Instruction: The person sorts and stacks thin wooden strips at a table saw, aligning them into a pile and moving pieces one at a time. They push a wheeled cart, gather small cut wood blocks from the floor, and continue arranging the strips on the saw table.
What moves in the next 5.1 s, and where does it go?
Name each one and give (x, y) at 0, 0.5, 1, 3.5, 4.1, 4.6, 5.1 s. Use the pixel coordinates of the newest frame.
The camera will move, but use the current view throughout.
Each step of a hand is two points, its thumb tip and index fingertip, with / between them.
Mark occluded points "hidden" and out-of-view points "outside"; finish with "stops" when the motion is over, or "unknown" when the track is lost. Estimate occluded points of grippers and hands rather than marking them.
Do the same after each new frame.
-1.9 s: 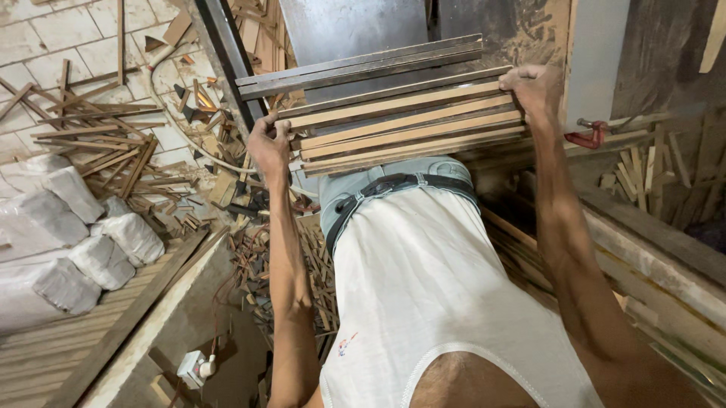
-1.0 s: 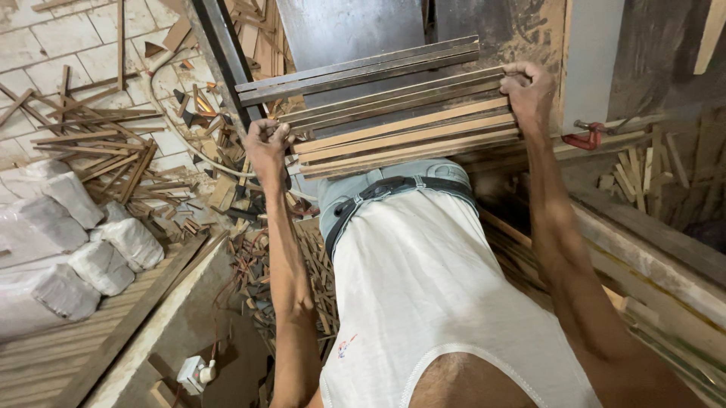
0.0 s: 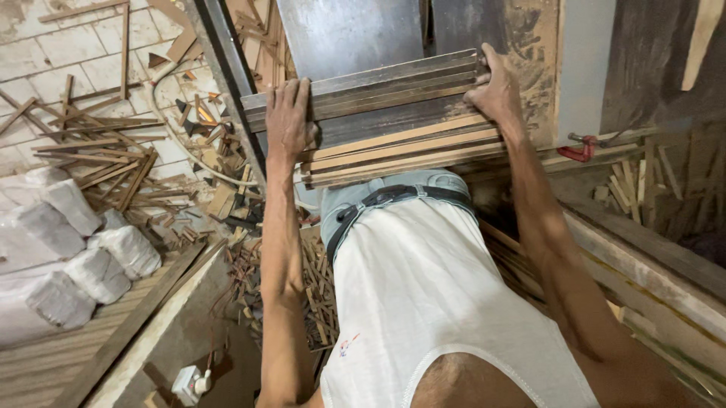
bundle of dark wooden strips: (363, 91) (370, 89) (367, 92) (356, 14) (330, 47) (293, 112) (100, 176)
block of short wood offcuts: hidden hidden hidden hidden (474, 14) (478, 20) (490, 42)
left hand: (308, 119)/(306, 74) (297, 97)/(290, 65) (306, 129)/(293, 77) (358, 35)/outside (360, 69)/(362, 6) (295, 117)/(299, 101) (118, 172)/(85, 152)
right hand: (466, 96)/(488, 44) (470, 83)/(473, 71) (462, 98)/(462, 65) (444, 5)/outside (457, 17)/outside (518, 25)/(530, 8) (538, 76)/(550, 43)

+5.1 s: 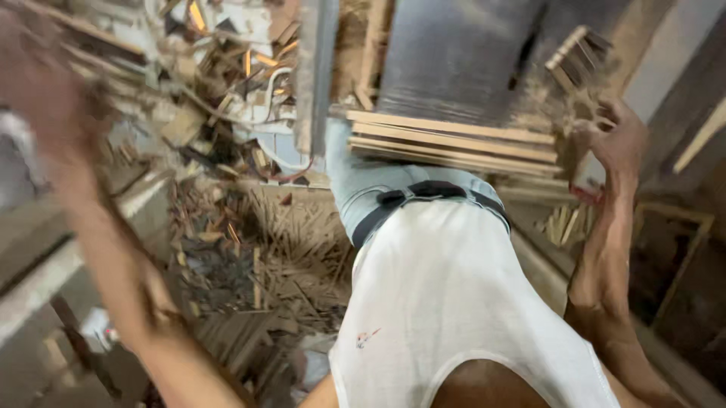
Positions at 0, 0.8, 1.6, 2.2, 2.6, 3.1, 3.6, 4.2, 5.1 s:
bundle of tan-edged wooden strips: (451, 141) (454, 145) (465, 129) (466, 128) (466, 115) (461, 109) stops
left hand: (126, 57)/(93, 14) (355, 126)/(347, 104) (363, 125)/(357, 110) (353, 110)/(355, 95) (359, 104)/(352, 76) (341, 145)/(331, 130) (332, 128)/(329, 118) (324, 115)/(313, 98) (347, 141)/(346, 129)
right hand: (580, 123)/(600, 99) (526, 160)/(538, 152) (518, 150)/(554, 126) (516, 153)/(538, 131) (525, 134)/(546, 113) (539, 172)/(544, 168) (533, 159)/(539, 149) (524, 148)/(542, 122) (528, 172)/(535, 165)

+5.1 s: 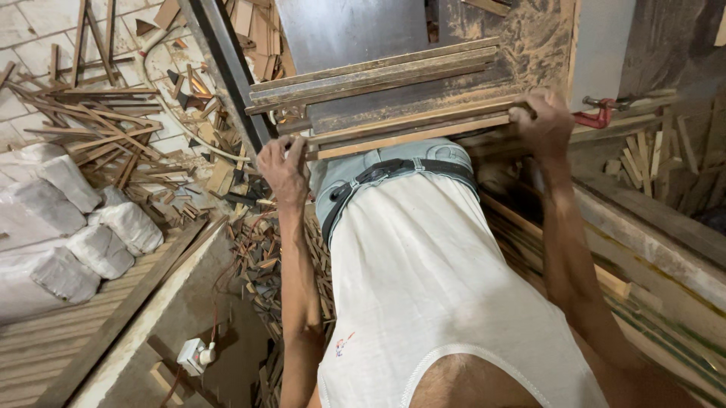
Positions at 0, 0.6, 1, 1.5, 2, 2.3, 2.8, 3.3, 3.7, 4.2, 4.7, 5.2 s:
single light wooden strip: (411, 136) (419, 135) (410, 126) (392, 121) (400, 115) (437, 95) (420, 85) (320, 73) (167, 74) (44, 320) (317, 72) (310, 35)
block of short wood offcuts: (488, 6) (488, 6) (488, 6) (488, 6) (488, 6) (488, 6) (488, 6) (488, 6) outside (205, 164) hidden hidden
left hand: (308, 146)/(303, 136) (307, 154)/(303, 142) (299, 151)/(303, 138) (277, 127)/(275, 119) (299, 143)/(298, 133) (298, 146)/(300, 135) (303, 158)/(302, 158) (287, 100)/(284, 82) (173, 134)/(152, 120) (63, 328)/(29, 332) (293, 93)/(290, 74) (294, 49)/(292, 28)
right hand: (515, 109)/(520, 98) (521, 99)/(529, 88) (506, 115)/(511, 100) (472, 83)/(491, 72) (497, 100)/(500, 87) (539, 63)/(549, 45) (519, 31)/(524, 17) (496, 30)/outside outside (245, 169)/(218, 132) (507, 21)/outside (436, 20)/outside

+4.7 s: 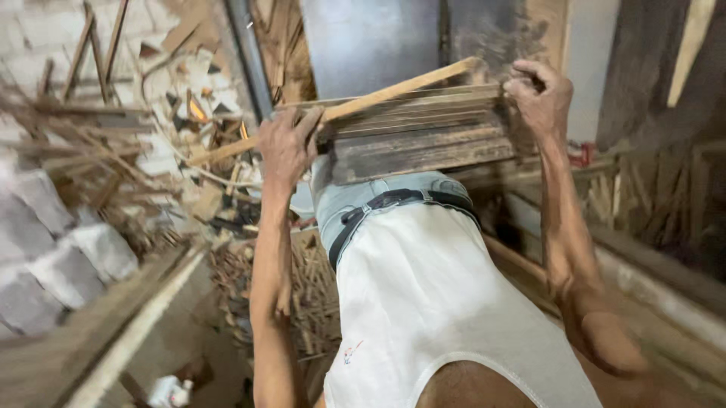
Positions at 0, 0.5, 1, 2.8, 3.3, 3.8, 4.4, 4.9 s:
single light wooden strip: (338, 111) (330, 79) (329, 75) (305, 51) (381, 18) (356, 47) (379, 81) (383, 89)
left hand: (315, 127)/(315, 111) (313, 89)/(314, 71) (396, 72)/(394, 54) (388, 40)/(388, 22) (398, 21)/outside (264, 78)/(238, 68) (355, 146)/(344, 70) (330, 143)/(321, 89)
right hand: (505, 81)/(508, 64) (441, 75)/(448, 52) (438, 60)/(443, 46) outside (437, 13)/outside (446, 70)/(436, 56) (409, 78)/(397, 73) (495, 86)/(506, 59)

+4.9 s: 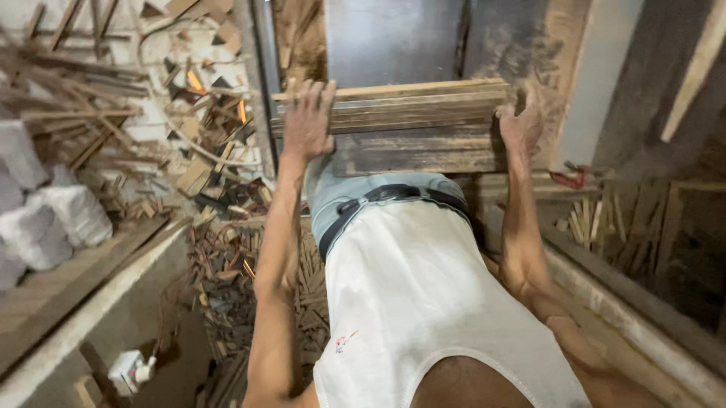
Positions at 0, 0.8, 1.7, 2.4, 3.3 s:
bundle of tan-edged wooden strips: (395, 110) (385, 108) (377, 102) (379, 105) (381, 75)
single light wooden strip: (391, 88) (385, 92) (378, 84) (377, 90) (380, 61)
left hand: (331, 135)/(330, 79) (322, 119)/(332, 82) (328, 107)/(317, 60) (340, 133)/(327, 81) (359, 106)/(344, 55)
right hand: (500, 102)/(514, 77) (468, 129)/(487, 78) (446, 129)/(459, 80) (445, 131)/(456, 91) (459, 104)/(468, 66)

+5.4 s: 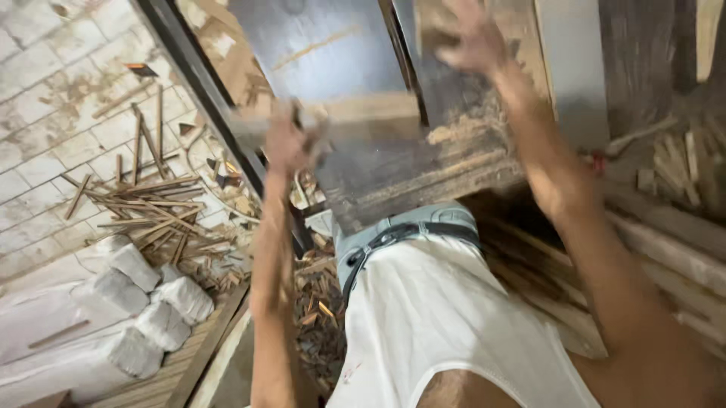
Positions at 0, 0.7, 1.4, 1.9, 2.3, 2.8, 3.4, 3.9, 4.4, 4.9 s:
bundle of tan-edged wooden strips: (329, 120) (380, 178) (380, 178) (390, 164) (398, 153) (398, 160) (230, 245) hidden hidden hidden
block of short wood offcuts: (440, 25) (431, 160) (350, 164) hidden hidden hidden hidden hidden hidden hidden
left hand: (334, 144)/(326, 110) (391, 174)/(385, 149) (223, 170)/(226, 166) (206, 273)/(198, 260) (187, 293)/(161, 299) (355, 233)/(350, 222) (216, 256)/(223, 238) (206, 268)/(214, 260) (348, 253)/(347, 242) (397, 261)/(398, 251)
right hand: (438, 61)/(436, 27) (465, 168)/(419, 149) (367, 163)/(332, 154) (282, 247)/(259, 227) (439, 179)/(425, 132) (456, 197)/(444, 157) (300, 279)/(273, 242) (389, 258)/(396, 233) (451, 308)/(449, 307) (416, 276)/(415, 278)

